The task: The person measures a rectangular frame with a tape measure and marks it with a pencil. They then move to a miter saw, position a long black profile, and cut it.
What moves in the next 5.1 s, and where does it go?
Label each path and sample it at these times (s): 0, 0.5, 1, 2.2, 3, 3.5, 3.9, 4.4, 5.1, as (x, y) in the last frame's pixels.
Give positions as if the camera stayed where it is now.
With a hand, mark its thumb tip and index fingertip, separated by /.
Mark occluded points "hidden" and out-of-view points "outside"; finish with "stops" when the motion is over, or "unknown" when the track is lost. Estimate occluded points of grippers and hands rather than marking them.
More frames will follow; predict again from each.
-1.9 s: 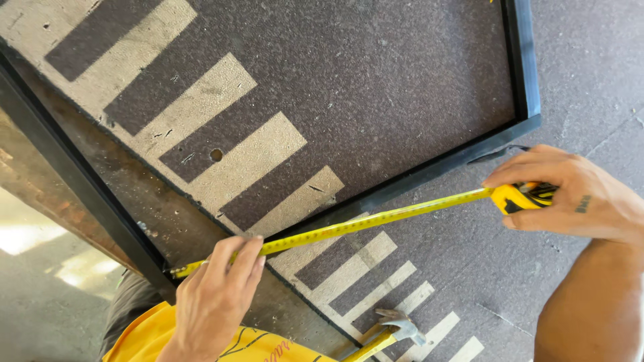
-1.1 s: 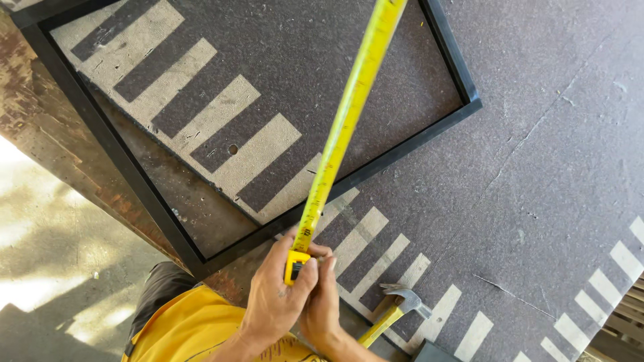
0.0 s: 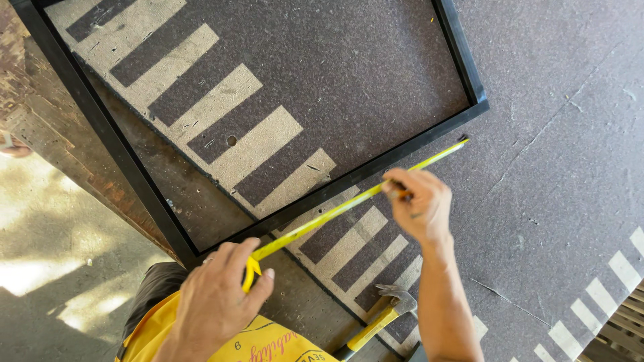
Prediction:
yellow tape measure: (250, 271) (222, 263) (220, 257) (216, 250) stops
short orange pencil: (401, 192) (390, 160) (389, 163) (395, 167) (418, 188) (388, 196) (371, 195) (369, 195) (387, 192)
left hand: (267, 273)/(253, 239) (243, 260)/(225, 240) (241, 255)/(225, 238) (242, 246)/(225, 234) stops
right hand: (386, 179)/(387, 175) (377, 155)/(380, 146) (380, 156)/(382, 146) (378, 160)/(385, 139) (423, 177)/(393, 181) (369, 194)/(373, 188) (353, 189)/(357, 189) (352, 189)/(356, 189) (369, 191)/(372, 187)

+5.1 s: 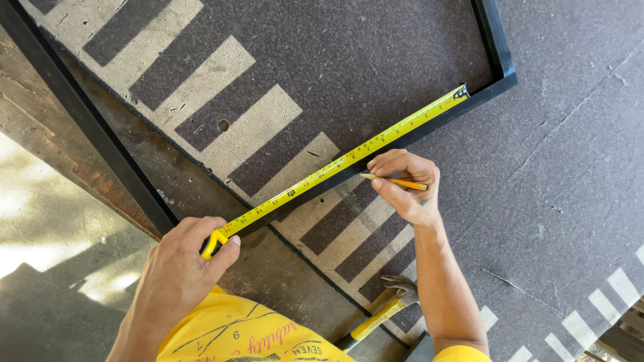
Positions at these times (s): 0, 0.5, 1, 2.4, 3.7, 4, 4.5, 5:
yellow tape measure: (213, 242) (211, 244) (211, 243) (211, 242) (254, 202) (255, 205) stops
short orange pencil: (395, 181) (391, 183) (386, 184) (382, 182) (400, 185) stops
left hand: (240, 238)/(222, 225) (238, 239)/(222, 226) (238, 238)/(221, 226) (237, 237)/(221, 225) (276, 206)/(267, 196) (280, 206)/(267, 198) stops

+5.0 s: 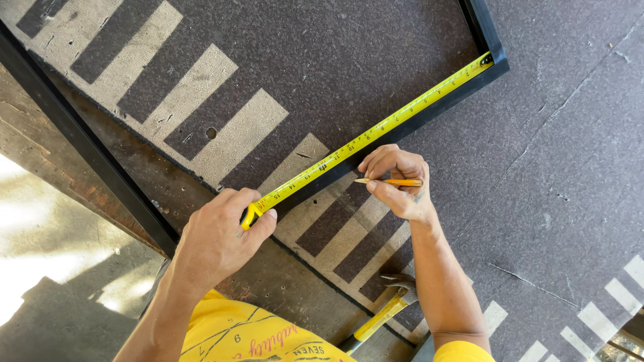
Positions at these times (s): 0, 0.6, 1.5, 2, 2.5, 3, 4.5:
yellow tape measure: (250, 215) (228, 222) (133, 283) (122, 284) (97, 358) (71, 351) (98, 326)
short orange pencil: (389, 182) (393, 180) (415, 204) (320, 240) hidden hidden hidden
left hand: (273, 215)/(258, 202) (251, 223)/(239, 208) (155, 285)/(150, 258) (139, 283)/(138, 264) (121, 348)/(122, 326) (83, 334)/(93, 310) outside
right hand: (371, 184)/(375, 182) (376, 181)/(379, 178) (410, 173)/(400, 183) (287, 228)/(287, 221) (143, 219)/(135, 227) (47, 304)/(54, 307) (125, 318)/(158, 278)

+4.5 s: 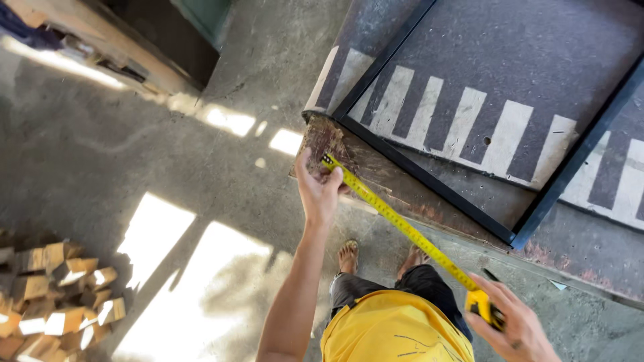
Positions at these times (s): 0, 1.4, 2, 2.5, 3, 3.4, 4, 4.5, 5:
yellow tape measure: (483, 308) (549, 316) (538, 309) (536, 308) (531, 307) stops
left hand: (338, 168)/(319, 155) (324, 130)/(319, 119) (319, 127)/(315, 117) stops
right hand: (470, 316)/(475, 277) (524, 319)/(536, 288) (519, 310)/(534, 282) (516, 309)/(533, 281) (514, 308)/(530, 280) stops

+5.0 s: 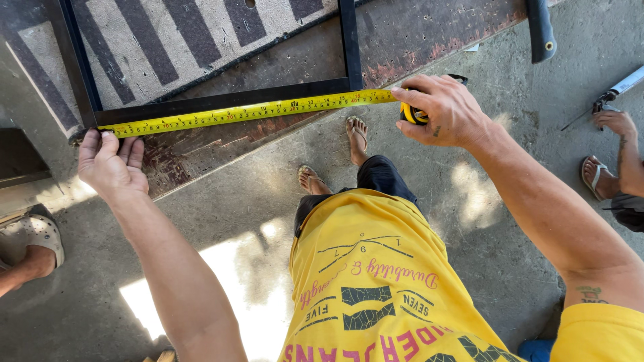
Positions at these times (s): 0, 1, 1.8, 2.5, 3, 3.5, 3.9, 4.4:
yellow tape measure: (414, 111) (417, 109) (420, 107) (421, 102) (421, 102) (423, 101) (424, 95) (425, 94)
left hand: (106, 132)/(99, 125) (109, 132)/(100, 125) (113, 131)/(106, 123) (116, 129)/(108, 122) (115, 126)/(109, 120) (123, 121)/(110, 116) (135, 111)/(125, 106) (137, 112)/(129, 107)
right hand: (402, 124)/(394, 92) (404, 123)/(397, 92) (408, 123)/(400, 90) (411, 120)/(401, 86) (410, 119)/(401, 85) (415, 116)/(406, 84) (419, 99)/(415, 69) (423, 98)/(419, 68)

